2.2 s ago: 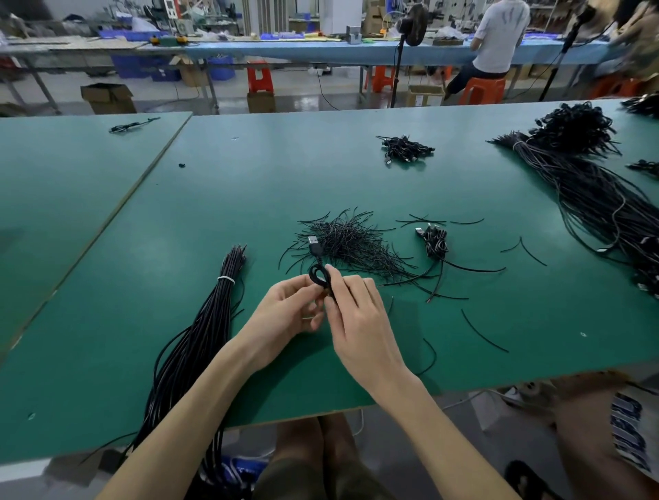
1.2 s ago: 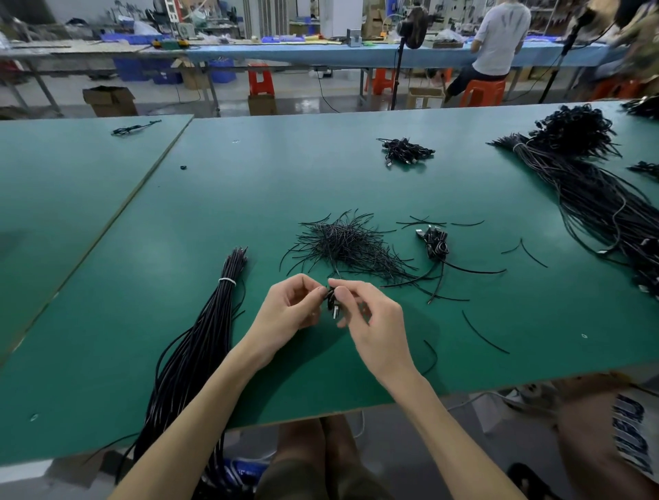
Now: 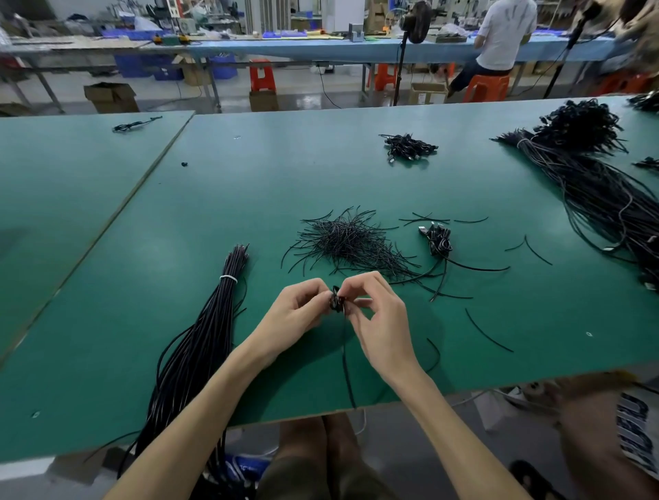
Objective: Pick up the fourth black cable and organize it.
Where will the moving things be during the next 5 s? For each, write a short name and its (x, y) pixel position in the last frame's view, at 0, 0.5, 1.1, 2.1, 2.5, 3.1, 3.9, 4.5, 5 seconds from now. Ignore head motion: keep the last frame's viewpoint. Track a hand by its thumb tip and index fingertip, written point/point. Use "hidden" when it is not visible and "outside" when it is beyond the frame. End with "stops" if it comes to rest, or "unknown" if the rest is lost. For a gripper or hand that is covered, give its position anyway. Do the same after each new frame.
coiled black USB cable: (337, 300) (331, 295) (337, 291) (346, 292) (337, 297) (338, 288) (342, 286) (339, 291) (340, 294)
right hand: (345, 302)/(340, 295) (332, 292)/(339, 296) (323, 309)/(335, 288) (365, 270)/(332, 319) (345, 282)/(335, 312) (340, 301)/(334, 280) (370, 272)/(355, 297) (344, 284)/(339, 295) (333, 305)/(341, 287)

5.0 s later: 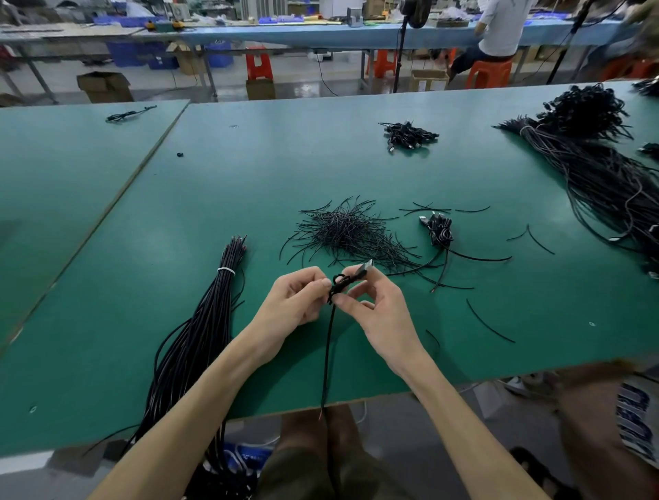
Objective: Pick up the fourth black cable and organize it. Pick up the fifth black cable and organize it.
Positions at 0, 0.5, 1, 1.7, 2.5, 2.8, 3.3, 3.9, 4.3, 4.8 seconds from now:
coiled black USB cable: (339, 286) (344, 284) (339, 288) (336, 290) (327, 283) (317, 273) (363, 229) (425, 231) stops
tied bundle of long black cables: (189, 353) (189, 353) (189, 353) (189, 353) (189, 353) (189, 353) (189, 353) (189, 353) (189, 353) (196, 374)
left hand: (329, 281)/(322, 300) (319, 263)/(327, 283) (336, 281)/(338, 292) (338, 282)/(338, 297) (330, 283)/(334, 297) (320, 265)/(327, 277) (375, 215)/(365, 231) (399, 248)/(415, 235) (320, 229)/(340, 219) (235, 269)/(208, 264)
right hand: (332, 297)/(339, 279) (349, 280)/(345, 275) (337, 290)/(343, 290) (336, 293)/(342, 289) (349, 279)/(337, 280) (349, 278)/(334, 284) (337, 282)/(336, 288) (349, 299)/(351, 311) (346, 285)/(337, 288) (342, 287)/(333, 292)

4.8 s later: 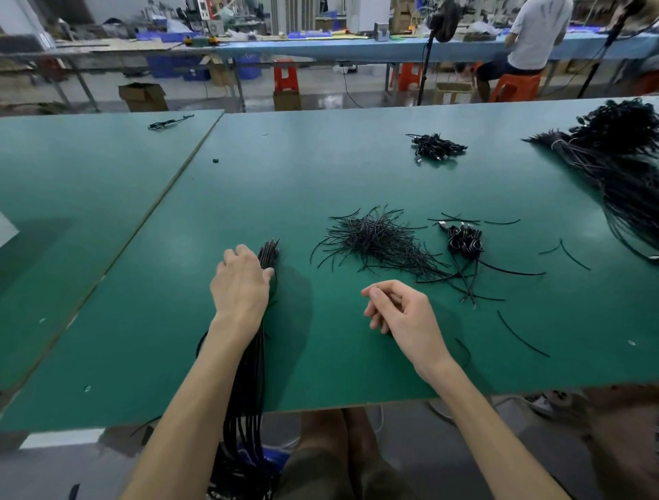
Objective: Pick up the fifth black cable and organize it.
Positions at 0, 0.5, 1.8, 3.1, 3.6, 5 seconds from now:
black USB cable: hidden hidden hidden (291, 336) (301, 329) (319, 314)
tied bundle of long black cables: (248, 363) (251, 365) (255, 368) (250, 382) (254, 381) (256, 331)
left hand: (270, 270)/(245, 264) (265, 276)/(242, 280) (250, 281)/(236, 308) (294, 318)/(272, 336) (281, 321)/(244, 307) (282, 252)/(268, 234)
right hand: (374, 292)/(365, 297) (376, 294)/(367, 297) (377, 297)/(367, 298) (291, 334)/(295, 353) (295, 336)/(293, 334) (362, 290)/(355, 290)

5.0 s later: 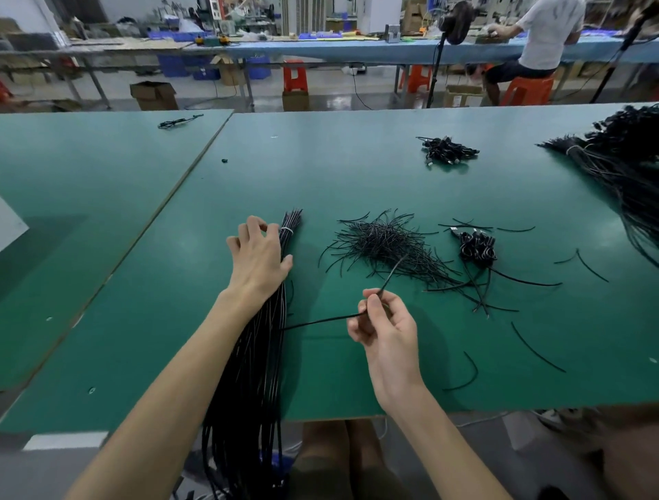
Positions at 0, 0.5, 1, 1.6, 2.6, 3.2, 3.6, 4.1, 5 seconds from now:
black USB cable: (324, 321) (333, 294) (315, 278) (332, 311) (344, 296) (392, 291) (426, 271) (372, 300) (363, 321)
tied bundle of long black cables: (259, 338) (261, 355) stops
left hand: (287, 255)/(273, 236) (321, 305)/(319, 325) (333, 217)/(343, 216) (355, 253)/(376, 290) (349, 301)/(346, 322) (355, 310)/(345, 340) (350, 302)/(345, 328) (318, 255)/(321, 266) (272, 236)/(268, 254)
right hand: (370, 297)/(362, 297) (383, 293)/(376, 296) (305, 323)/(302, 314) (333, 304)/(329, 325) (347, 291)/(347, 286) (420, 268)/(405, 276) (456, 254)/(439, 259) (393, 278)/(379, 293) (377, 288)/(383, 318)

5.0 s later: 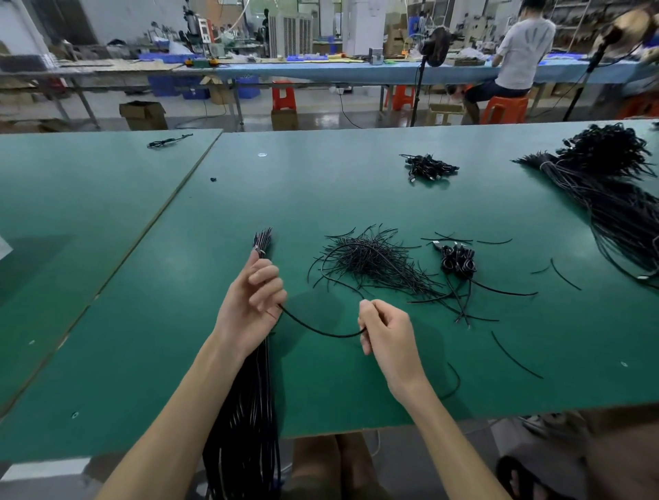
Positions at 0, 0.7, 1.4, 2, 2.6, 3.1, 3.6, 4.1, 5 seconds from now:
black USB cable: (350, 335) (373, 301) (328, 339) (333, 316) (332, 298) (320, 299) (300, 306) (328, 319) (314, 299)
left hand: (260, 254)/(257, 272) (249, 251)/(273, 249) (278, 255)/(311, 256) (315, 279)/(312, 317) (337, 305)/(337, 298) (332, 302)/(343, 288) (280, 264)/(319, 279) (332, 296)/(323, 338) (328, 301)/(341, 292)
right hand: (363, 302)/(370, 332) (403, 296)/(390, 305) (311, 341)/(311, 336) (335, 314)/(341, 332) (350, 307)/(341, 318) (341, 315)/(330, 304) (316, 332)/(313, 339) (332, 321)/(335, 327) (340, 310)/(332, 314)

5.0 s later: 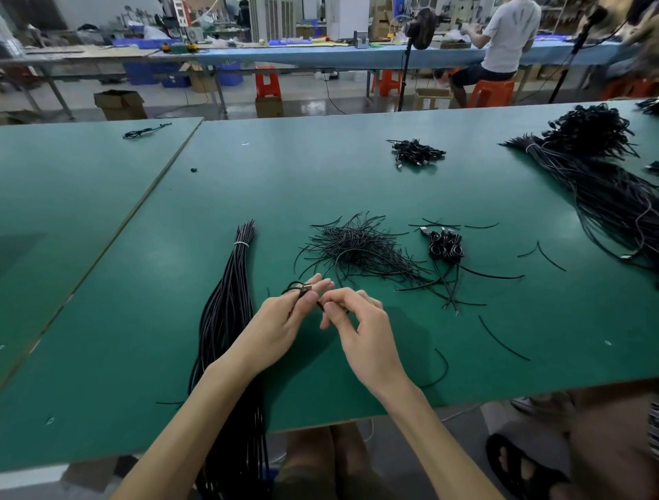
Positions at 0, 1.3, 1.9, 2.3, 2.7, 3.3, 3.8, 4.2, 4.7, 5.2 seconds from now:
black USB cable: (301, 291) (307, 295) (272, 286) (293, 312) (299, 312) (305, 312) (307, 313) stops
left hand: (315, 292)/(329, 282) (326, 305)/(319, 305) (248, 255)/(296, 259) (284, 270)/(271, 323) (292, 273)/(284, 322) (297, 282)/(306, 325) (298, 284)/(300, 321) (298, 284)/(298, 320) (303, 286)/(305, 310) (306, 303)/(313, 311)
right hand: (328, 301)/(320, 305) (335, 302)/(325, 299) (308, 319)/(297, 331) (302, 337)/(295, 314) (313, 314)/(302, 320) (316, 309)/(315, 317) (318, 304)/(312, 307) (316, 306)/(312, 311) (319, 307)/(322, 322) (320, 310)/(326, 328)

